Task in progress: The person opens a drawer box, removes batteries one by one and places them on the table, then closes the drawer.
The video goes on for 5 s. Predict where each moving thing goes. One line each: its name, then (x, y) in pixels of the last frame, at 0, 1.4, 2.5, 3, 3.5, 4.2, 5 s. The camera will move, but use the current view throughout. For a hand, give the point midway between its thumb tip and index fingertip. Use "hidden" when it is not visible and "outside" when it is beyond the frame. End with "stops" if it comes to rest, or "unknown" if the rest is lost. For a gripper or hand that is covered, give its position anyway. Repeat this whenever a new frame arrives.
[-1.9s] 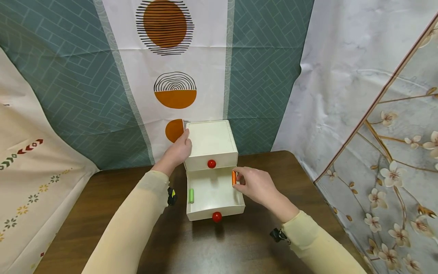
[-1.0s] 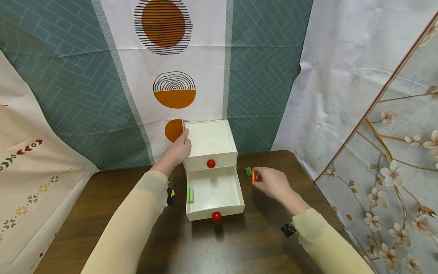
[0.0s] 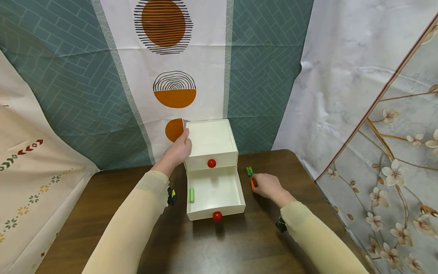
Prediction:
right hand: (252, 187) (250, 185) (252, 186) (248, 182) (243, 181) (230, 183) (208, 190)

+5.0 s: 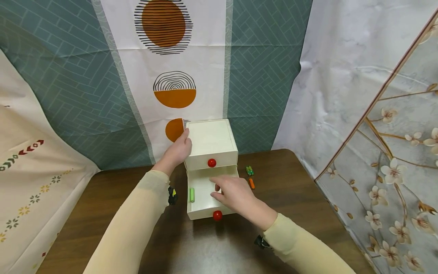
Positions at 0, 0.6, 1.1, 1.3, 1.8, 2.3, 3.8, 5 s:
light green battery: (192, 195) (192, 195) (192, 195) (192, 195) (192, 195) (192, 195) (194, 194) (204, 188)
right hand: (209, 189) (201, 191) (198, 195) (196, 196) (195, 199) (194, 200) (196, 200) (202, 192)

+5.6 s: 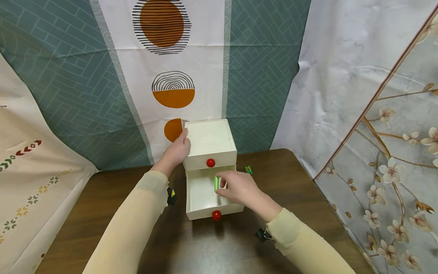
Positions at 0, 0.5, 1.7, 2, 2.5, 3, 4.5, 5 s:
light green battery: (217, 183) (227, 181) (251, 176) (256, 177) (258, 180) (258, 182) (254, 182) (254, 182)
right hand: (214, 187) (225, 185) (251, 179) (256, 179) (258, 183) (258, 184) (252, 184) (251, 183)

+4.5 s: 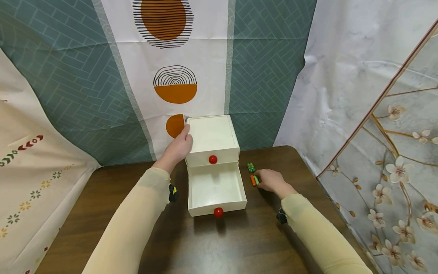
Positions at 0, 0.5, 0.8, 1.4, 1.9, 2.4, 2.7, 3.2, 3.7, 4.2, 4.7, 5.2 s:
right hand: (254, 181) (253, 180) (253, 180) (256, 179) (252, 177) (245, 180) (241, 183) (236, 188) (228, 199) (224, 208) (218, 213) (217, 215)

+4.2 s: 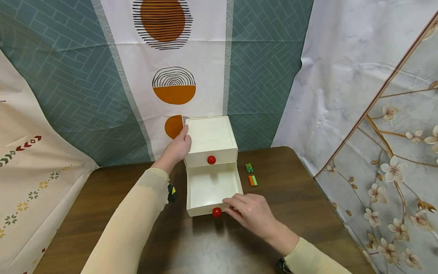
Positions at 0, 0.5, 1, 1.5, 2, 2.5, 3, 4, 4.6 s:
white drawer with red knob: (215, 191) (215, 191) (215, 191) (215, 191) (215, 191) (215, 187) (214, 182) (210, 176) (210, 172)
right hand: (222, 207) (216, 213) (215, 214) (215, 215) (215, 215) (215, 208) (213, 199) (211, 180) (210, 176)

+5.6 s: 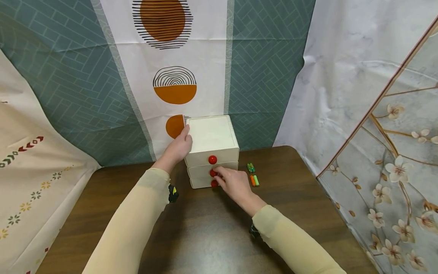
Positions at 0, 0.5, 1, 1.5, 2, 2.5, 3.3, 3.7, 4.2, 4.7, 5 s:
right hand: (211, 175) (215, 178) (215, 184) (213, 187) stops

